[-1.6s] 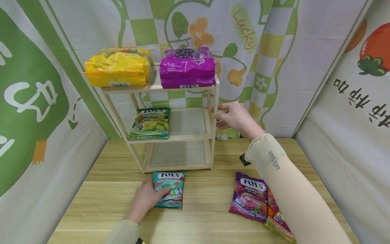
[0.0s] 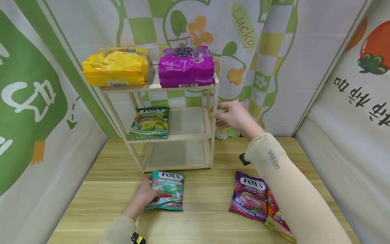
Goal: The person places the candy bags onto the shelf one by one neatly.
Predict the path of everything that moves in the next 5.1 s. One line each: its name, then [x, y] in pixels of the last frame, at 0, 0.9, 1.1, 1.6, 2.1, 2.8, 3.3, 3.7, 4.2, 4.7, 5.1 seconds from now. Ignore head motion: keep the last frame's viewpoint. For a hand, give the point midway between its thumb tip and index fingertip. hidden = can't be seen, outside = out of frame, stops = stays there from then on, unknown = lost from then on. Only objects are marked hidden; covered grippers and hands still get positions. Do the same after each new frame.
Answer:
teal Fox's Mint Blossom candy bag: [166, 190] [171, 192] [172, 191] [178, 183] [183, 176] [185, 161] [187, 154] [188, 149] [189, 147] [188, 144] [188, 143]
left hand: [153, 182] [160, 185] [161, 184] [166, 176] [169, 168] [170, 156] [171, 150] [172, 144] [170, 142] [168, 139] [167, 138]

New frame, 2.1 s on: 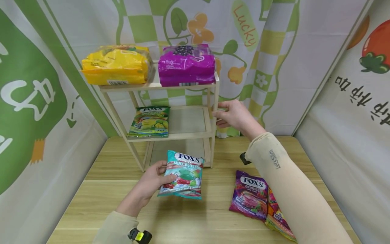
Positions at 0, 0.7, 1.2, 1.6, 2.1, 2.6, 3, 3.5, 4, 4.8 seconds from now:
teal Fox's Mint Blossom candy bag: [183, 175] [185, 160] [187, 153] [188, 148] [189, 147] [189, 143] [188, 142] [188, 137] [188, 136] [187, 134]
left hand: [170, 167] [170, 156] [172, 149] [172, 143] [170, 141] [169, 138] [167, 137] [166, 134] [165, 135] [174, 145]

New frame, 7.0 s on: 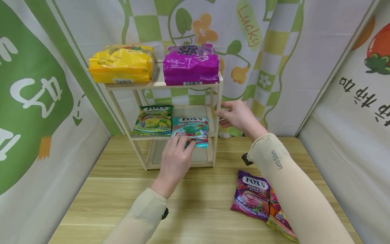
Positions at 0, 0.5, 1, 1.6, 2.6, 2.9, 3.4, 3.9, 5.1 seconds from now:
teal Fox's Mint Blossom candy bag: [190, 131] [191, 131] [191, 130] [191, 129] [192, 124] [192, 122] stops
left hand: [188, 142] [187, 142] [187, 141] [186, 140] [190, 135] [191, 133] [193, 130] [191, 132] [187, 137]

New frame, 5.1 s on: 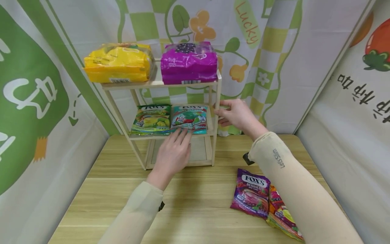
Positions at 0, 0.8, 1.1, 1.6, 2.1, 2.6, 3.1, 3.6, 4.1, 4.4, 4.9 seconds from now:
purple Fox's Berries candy bag: [251, 193] [251, 193] [251, 193] [251, 193] [251, 193] [251, 193] [251, 193] [251, 194] [248, 196] [241, 197] [230, 199]
left hand: [185, 137] [182, 143] [177, 148] [169, 154] [156, 159] [137, 155] [123, 137] [119, 128] stops
right hand: [210, 107] [210, 109] [211, 113] [222, 123] [238, 135] [245, 151] [244, 166] [242, 173] [239, 178] [234, 180] [224, 182]

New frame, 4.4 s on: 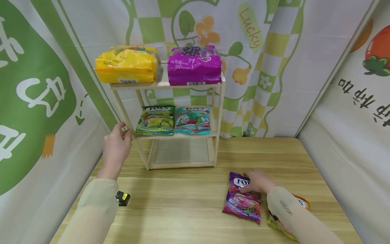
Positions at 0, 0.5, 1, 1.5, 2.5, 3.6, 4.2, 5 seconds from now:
purple Fox's Berries candy bag: [243, 197] [232, 199] [222, 199] [215, 199] [207, 199] stops
left hand: [125, 126] [125, 126] [125, 126] [124, 127] [124, 129] [144, 163] [169, 180] [186, 195]
right hand: [235, 181] [225, 183] [218, 182] [211, 182] [203, 183] [213, 156] [212, 137] [211, 127]

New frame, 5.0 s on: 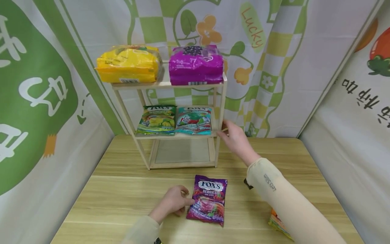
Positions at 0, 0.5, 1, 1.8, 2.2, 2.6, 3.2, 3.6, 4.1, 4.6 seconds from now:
purple Fox's Berries candy bag: [208, 200] [208, 200] [208, 200] [207, 198] [204, 198] [200, 194] [194, 184] [190, 178] [186, 173] [182, 171]
left hand: [187, 195] [190, 198] [190, 202] [191, 198] [189, 194] [187, 189] [181, 177] [177, 173] [173, 169] [169, 167]

